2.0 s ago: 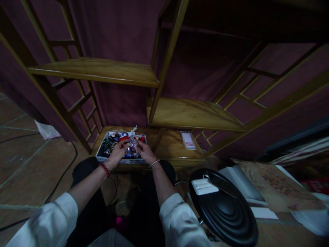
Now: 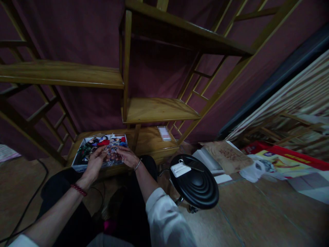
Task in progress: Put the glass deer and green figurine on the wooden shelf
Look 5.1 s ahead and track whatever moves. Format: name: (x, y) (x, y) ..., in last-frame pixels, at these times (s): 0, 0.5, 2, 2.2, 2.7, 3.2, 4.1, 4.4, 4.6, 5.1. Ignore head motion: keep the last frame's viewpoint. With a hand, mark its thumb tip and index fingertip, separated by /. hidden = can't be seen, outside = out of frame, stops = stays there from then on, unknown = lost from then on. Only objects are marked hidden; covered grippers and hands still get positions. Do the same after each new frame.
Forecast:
clear glass deer: (112, 152) (111, 159) (130, 172) (137, 167) (154, 157) (158, 153) (156, 154) (158, 151) (157, 147) (171, 149)
left hand: (110, 150)/(109, 146) (110, 160)/(108, 152) (125, 177)/(127, 170) (132, 170)/(132, 164) (152, 162)/(151, 154) (155, 154)/(154, 149) (155, 158)/(155, 159) (159, 155)/(156, 155) (158, 152)/(158, 151) (173, 156)/(173, 154)
right hand: (117, 151)/(112, 148) (118, 157)/(112, 154) (139, 181)/(136, 167) (144, 177)/(142, 163) (158, 169)/(157, 155) (164, 162)/(160, 148) (161, 163)/(160, 150) (165, 159)/(162, 151) (168, 152)/(168, 147) (178, 158)/(168, 148)

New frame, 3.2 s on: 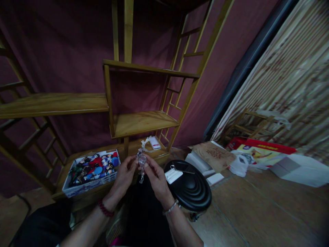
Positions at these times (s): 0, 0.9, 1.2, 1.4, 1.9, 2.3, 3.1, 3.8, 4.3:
clear glass deer: (141, 158) (141, 160) (141, 157) (140, 154) (152, 154) (159, 152) (167, 152) (170, 151) (170, 150)
left hand: (139, 160)/(139, 157) (140, 164)/(140, 165) (142, 160)/(141, 161) (141, 157)/(142, 157) (154, 159)/(155, 157) (160, 156)/(161, 153) (164, 154)/(163, 154) (167, 151)/(167, 152) (168, 149)/(166, 150)
right hand: (145, 164)/(142, 154) (144, 166)/(143, 156) (148, 162)/(145, 156) (150, 157)/(150, 152) (156, 159)/(150, 153) (166, 153)/(160, 150) (168, 156)/(166, 152) (174, 156)/(171, 150) (173, 157)/(171, 149)

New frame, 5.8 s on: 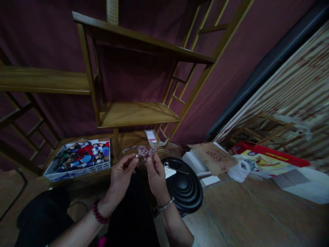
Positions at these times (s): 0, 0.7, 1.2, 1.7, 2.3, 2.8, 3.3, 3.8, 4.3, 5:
clear glass deer: (143, 152) (136, 145) (125, 149) (125, 140) (131, 118) (134, 106) (145, 98) (160, 86) (184, 65) (216, 16)
left hand: (138, 160)/(137, 156) (115, 153)/(121, 142) (123, 154)/(124, 146) (127, 146)/(126, 138) (129, 123)/(132, 117) (135, 107)/(141, 108) (144, 91)/(145, 96) (159, 76)/(161, 88) (181, 53)/(172, 64) outside/(199, 23)
right hand: (149, 158)/(145, 150) (143, 149)/(141, 140) (130, 151)/(128, 141) (131, 143)/(132, 132) (136, 124)/(139, 112) (140, 106)/(137, 102) (156, 95)/(151, 95) (167, 89)/(166, 84) (191, 62)/(187, 63) outside/(223, 2)

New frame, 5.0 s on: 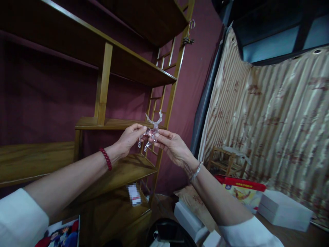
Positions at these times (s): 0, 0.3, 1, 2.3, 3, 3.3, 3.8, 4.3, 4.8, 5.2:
clear glass deer: (151, 134) (151, 125) (149, 112) (148, 113) stops
left hand: (148, 127)/(147, 131) (150, 119)/(149, 121) (152, 113)/(150, 111) (148, 117)/(152, 113) (151, 117)/(153, 116) (150, 117)/(152, 116) stops
right hand: (154, 135)/(152, 132) (155, 125)/(154, 122) (148, 111)/(150, 109) (146, 113)/(147, 110) (145, 114)/(146, 112) stops

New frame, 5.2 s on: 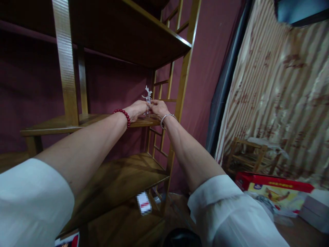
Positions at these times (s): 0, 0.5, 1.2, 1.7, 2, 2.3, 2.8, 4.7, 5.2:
left hand: (151, 111)/(155, 107) (152, 109)/(155, 107) (151, 109)/(153, 107) (150, 109)/(152, 105) (150, 109)/(152, 106) (150, 108)/(152, 107) (151, 108)/(152, 107) (157, 103)/(153, 107) (150, 109)/(152, 108)
right hand: (146, 105)/(148, 102) (146, 104)/(147, 102) (147, 104)/(148, 102) (150, 104)/(149, 102) (150, 103)/(150, 103) stops

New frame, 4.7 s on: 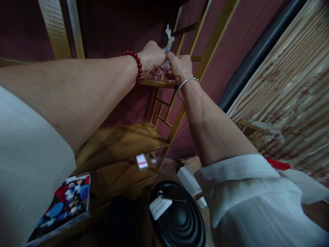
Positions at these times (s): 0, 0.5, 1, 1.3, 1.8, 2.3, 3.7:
left hand: (180, 53)/(170, 63) (167, 63)/(170, 63) (165, 55)/(167, 58) (182, 68)/(189, 65) (134, 149)/(141, 146) (82, 196)/(95, 187) (27, 215)/(34, 205)

